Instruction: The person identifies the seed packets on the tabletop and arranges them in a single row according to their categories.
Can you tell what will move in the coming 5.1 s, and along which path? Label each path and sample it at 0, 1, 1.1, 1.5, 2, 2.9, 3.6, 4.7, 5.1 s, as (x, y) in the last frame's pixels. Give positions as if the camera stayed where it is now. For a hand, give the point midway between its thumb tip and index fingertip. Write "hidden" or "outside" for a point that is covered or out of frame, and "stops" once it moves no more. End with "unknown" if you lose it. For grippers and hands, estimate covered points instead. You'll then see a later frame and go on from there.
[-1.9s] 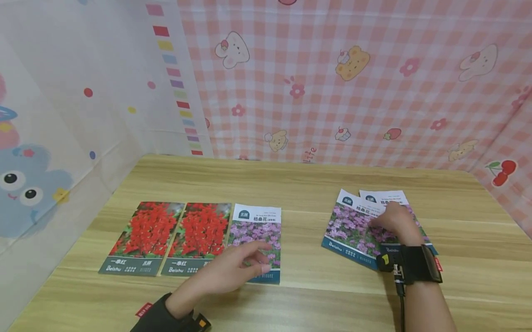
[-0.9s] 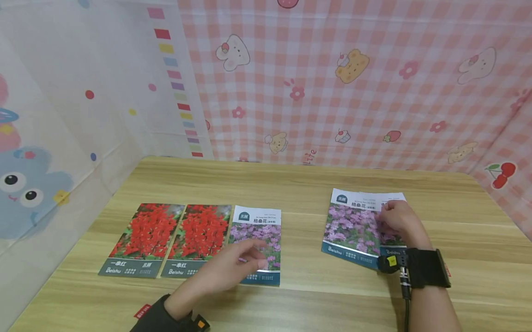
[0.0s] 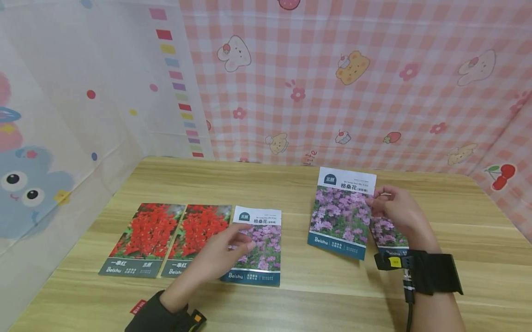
purple flower seed packet: (342, 212) (303, 220) (299, 222) (289, 229) (284, 240) (276, 231) (283, 224) (311, 245) (311, 248)
left hand: (254, 231) (260, 235) (261, 236) (259, 234) (256, 236) (249, 228) (250, 223) (280, 274) (280, 290)
right hand: (363, 199) (327, 200) (322, 201) (311, 206) (305, 212) (299, 220) (307, 217) (330, 239) (329, 243)

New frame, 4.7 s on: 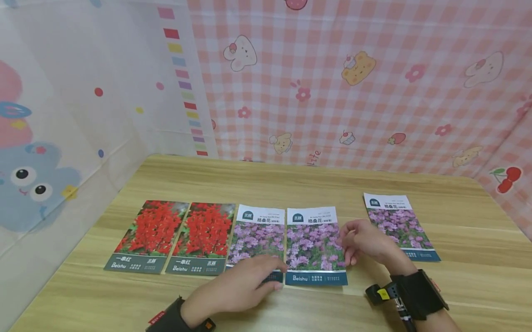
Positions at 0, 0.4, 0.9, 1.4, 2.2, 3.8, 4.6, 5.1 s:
purple flower seed packet: (400, 225) (400, 225) (400, 225) (400, 225) (400, 225) hidden (387, 210) (355, 209)
left hand: (283, 272) (284, 288) (284, 291) (284, 292) (291, 271) (278, 248) (268, 235) (267, 233)
right hand: (334, 238) (332, 243) (332, 243) (333, 242) (384, 220) unknown

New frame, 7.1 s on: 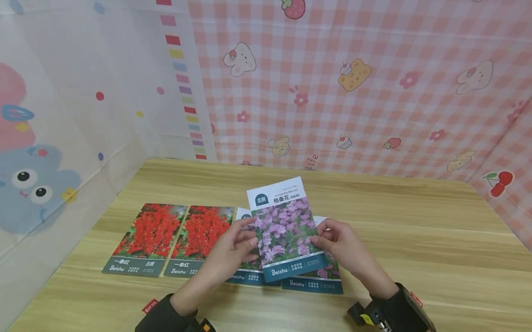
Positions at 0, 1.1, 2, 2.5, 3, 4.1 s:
purple flower seed packet: (286, 230) (280, 233) (287, 239) (301, 229) hidden (370, 250)
left hand: (256, 226) (252, 224) (258, 231) (259, 230) (263, 230) (266, 237)
right hand: (310, 236) (304, 247) (309, 236) (322, 227) unknown

